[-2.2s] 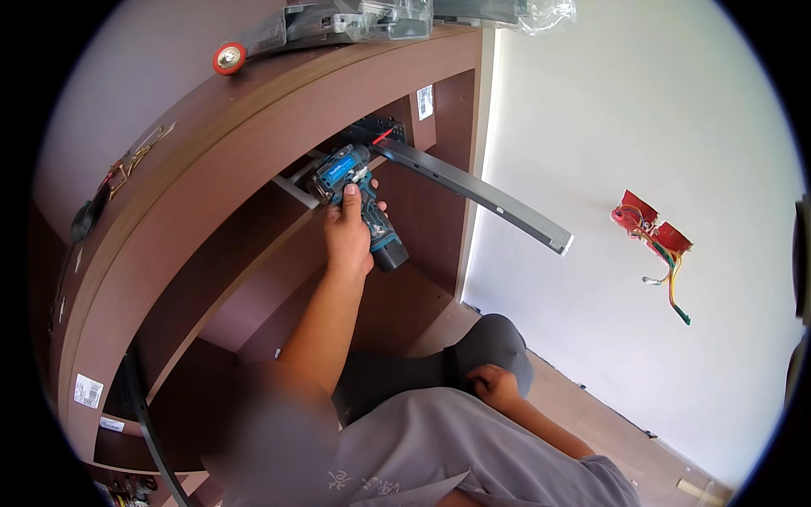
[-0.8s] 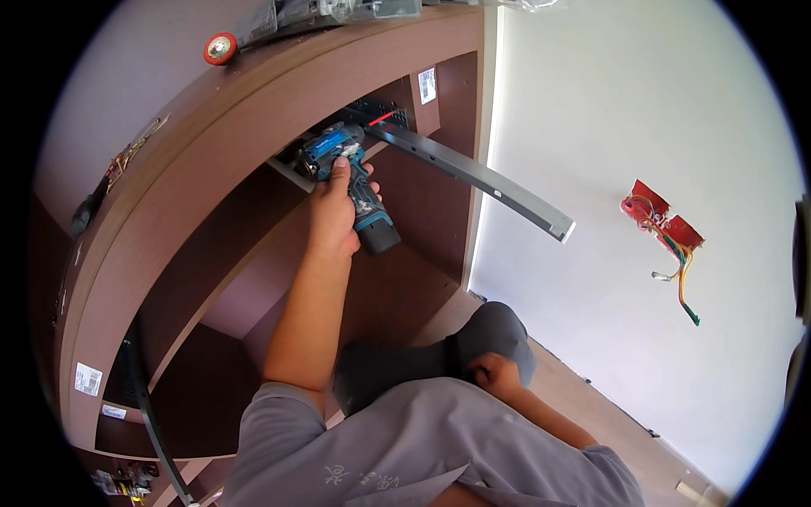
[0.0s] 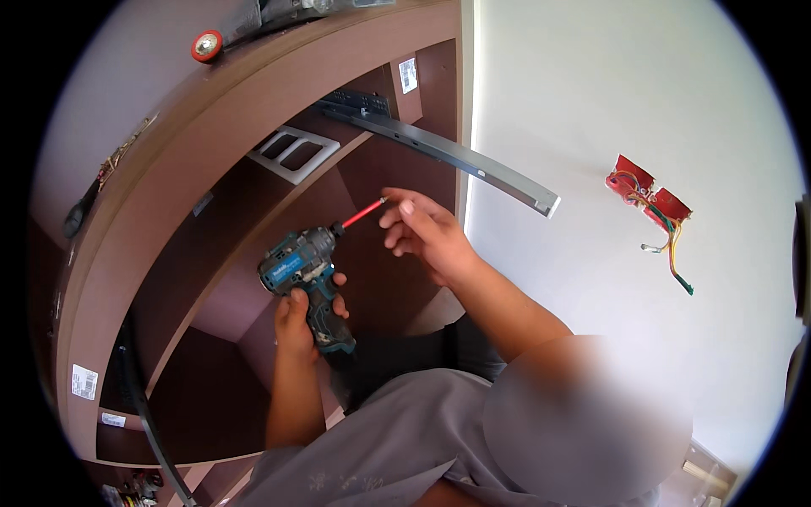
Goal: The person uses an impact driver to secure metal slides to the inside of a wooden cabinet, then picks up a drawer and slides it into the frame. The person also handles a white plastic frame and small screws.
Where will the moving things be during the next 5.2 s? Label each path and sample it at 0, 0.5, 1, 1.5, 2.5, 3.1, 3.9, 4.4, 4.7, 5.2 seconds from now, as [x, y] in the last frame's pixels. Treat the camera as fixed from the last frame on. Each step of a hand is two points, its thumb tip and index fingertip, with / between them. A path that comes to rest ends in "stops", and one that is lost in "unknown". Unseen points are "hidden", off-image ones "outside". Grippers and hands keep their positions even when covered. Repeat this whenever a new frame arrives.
blue cordless impact driver: [309, 276] [266, 178] [296, 129] [296, 128] [276, 133] [196, 223] [188, 261] stops
left hand: [293, 291]/[320, 262] [239, 136]/[266, 130] [267, 103]/[282, 99] [269, 103]/[284, 96] [247, 108]/[260, 99] [177, 190]/[197, 184] [293, 185]/[271, 154] [315, 185]/[310, 154] [317, 185]/[313, 159] [331, 181]/[328, 159]
right hand: [403, 206]/[387, 200] [446, 258]/[440, 266] [525, 305]/[518, 310] [503, 304]/[497, 309] [497, 304]/[491, 306] [443, 299]/[438, 300] [447, 321]/[447, 323] [455, 201]/[446, 202] [413, 126]/[391, 152] [416, 118]/[398, 137]

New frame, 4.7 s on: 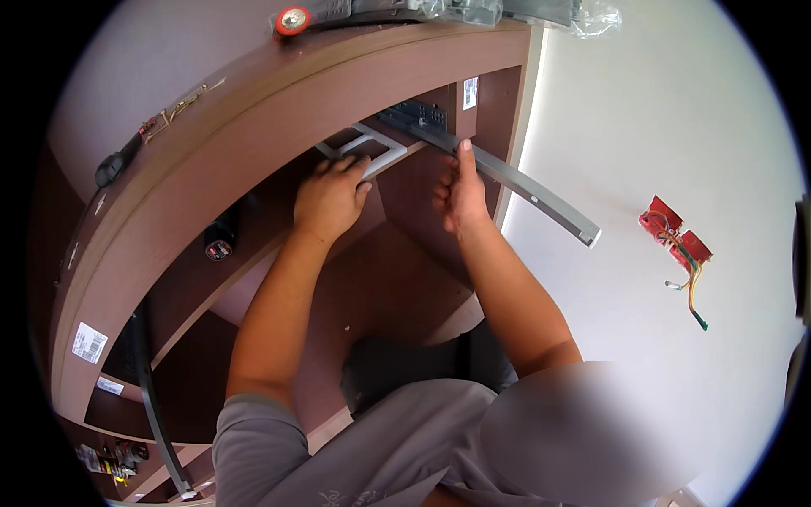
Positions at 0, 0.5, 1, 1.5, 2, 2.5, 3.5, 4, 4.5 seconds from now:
blue cordless impact driver: [222, 236] [222, 236] [222, 236] [222, 236] [222, 236] [222, 236] [222, 236] [237, 236] [331, 214]
white plastic frame: [364, 148] [370, 150] [404, 142] [417, 146] [419, 149] [420, 151] [406, 151] stops
left hand: [365, 184]/[365, 159] [380, 183]/[380, 161] [415, 169]/[398, 147] [412, 131]/[393, 109] [418, 122]/[399, 108] [421, 125]/[400, 109] [215, 190]/[199, 182] [235, 192]/[229, 191] [326, 212]/[330, 212]
right hand: [467, 142]/[441, 165] [472, 136]/[452, 150] [467, 135]/[447, 148] [439, 156]/[442, 164] [454, 130]/[469, 144] stops

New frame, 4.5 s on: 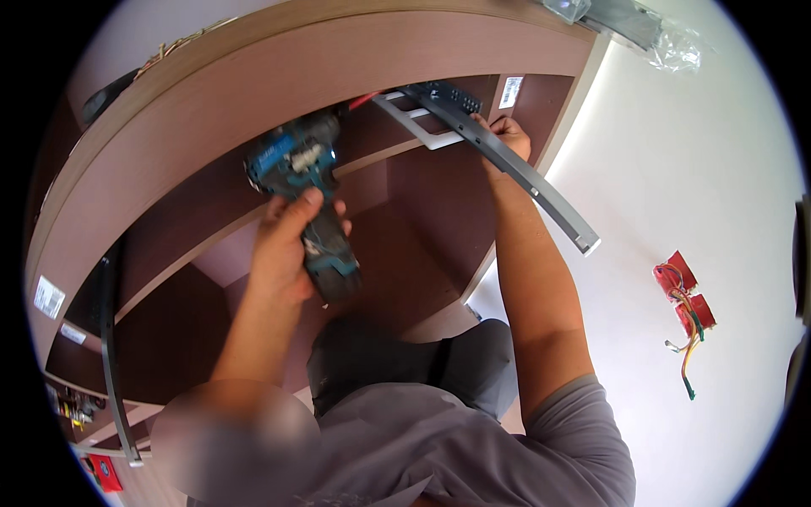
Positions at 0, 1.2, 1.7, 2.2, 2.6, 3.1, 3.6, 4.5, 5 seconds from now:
blue cordless impact driver: [308, 188] [376, 161] [383, 158] stops
left hand: [311, 182]/[318, 182] [398, 147]/[407, 143] [407, 144]/[416, 139] [410, 144]/[419, 140] [408, 145]/[417, 140] [408, 149]/[417, 141] stops

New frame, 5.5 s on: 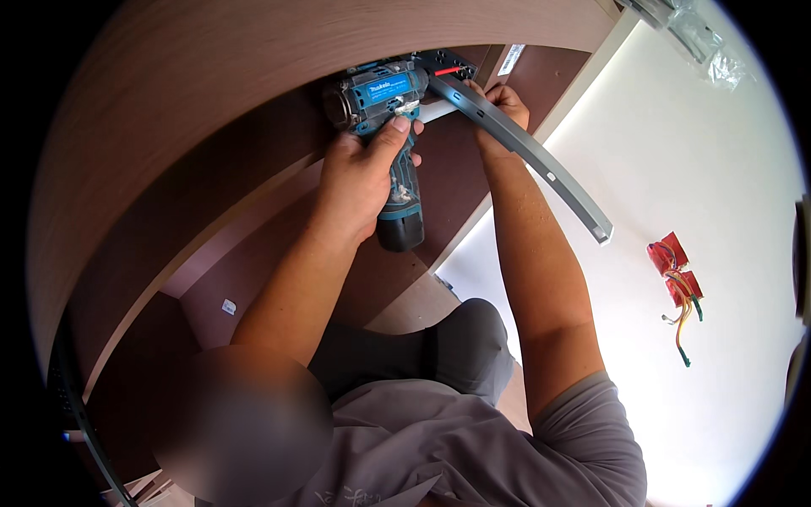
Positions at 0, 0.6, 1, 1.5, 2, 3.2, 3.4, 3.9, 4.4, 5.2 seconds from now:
blue cordless impact driver: [388, 132] [388, 132] [387, 132] [386, 135] [385, 133] [386, 143] [337, 256] [354, 299] [347, 301] [310, 76]
left hand: [406, 116]/[413, 115] [408, 117]/[413, 115] [411, 123]/[416, 128] [410, 127]/[411, 119] [409, 127]/[408, 124] [400, 144]/[402, 135] [355, 263]/[361, 234] [369, 313]/[372, 279] [367, 320]/[367, 285] [276, 18]/[297, 22]
right hand: [473, 85]/[485, 106] [472, 85]/[485, 106] [467, 83]/[483, 107] [468, 85]/[483, 106] [467, 83]/[482, 107] [481, 105]/[480, 118] [468, 207]/[462, 199] [468, 222]/[454, 212] [463, 222]/[447, 209] [501, 267]/[491, 255]

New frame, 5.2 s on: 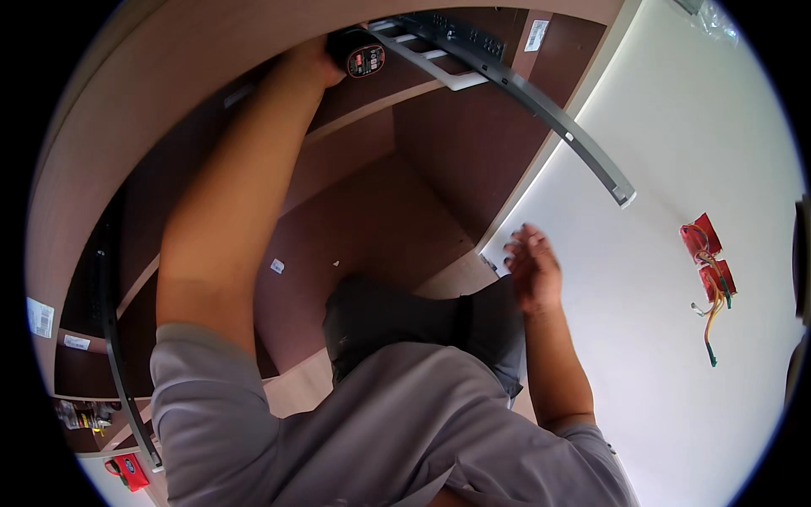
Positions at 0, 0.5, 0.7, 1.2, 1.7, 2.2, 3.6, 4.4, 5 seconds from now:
blue cordless impact driver: [359, 53] [359, 51] [367, 50] [365, 51] [370, 46] [372, 46] [271, 86] [236, 158] [200, 371]
white plastic frame: [428, 56] [428, 56] [428, 56] [428, 56] [428, 56] [428, 56] [424, 51] [442, 298] [581, 439]
metal drawer slide: [530, 95] [528, 97] [529, 97] [527, 98] [526, 96] [526, 96] [562, 115] stops
left hand: [325, 5]/[344, 9] [337, 12]/[349, 15] [346, 13]/[360, 15] [349, 15]/[364, 17] [351, 16]/[367, 18] [354, 16]/[370, 18] [236, 51]/[254, 45] [217, 78]/[238, 74] [260, 389]/[324, 389]
right hand: [533, 238]/[526, 226] [603, 197]/[617, 160] [602, 196]/[616, 159] [601, 194]/[615, 159] [599, 193]/[614, 156] [598, 189]/[612, 155] [446, 69]/[432, 88] [476, 334]/[475, 345] [634, 463]/[621, 480]

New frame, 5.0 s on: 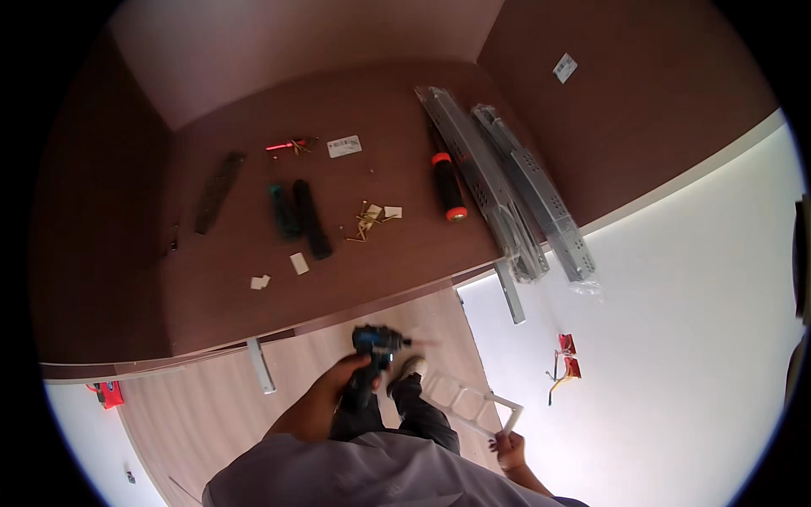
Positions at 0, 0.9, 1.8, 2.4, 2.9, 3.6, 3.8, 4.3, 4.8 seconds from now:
blue cordless impact driver: [373, 355] [196, 337] [186, 330] hidden hidden hidden hidden hidden hidden
white plastic frame: [471, 404] [380, 121] [396, 128] hidden hidden hidden hidden hidden hidden
left hand: [367, 358]/[384, 361] [219, 344]/[203, 317] [270, 326]/[275, 289] [384, 444]/[395, 436] [412, 465]/[415, 458] [388, 473]/[387, 464] [341, 479]/[338, 465] outside outside
right hand: [499, 433]/[492, 440] [409, 156]/[398, 170] [440, 499]/[435, 497] outside outside outside outside outside outside

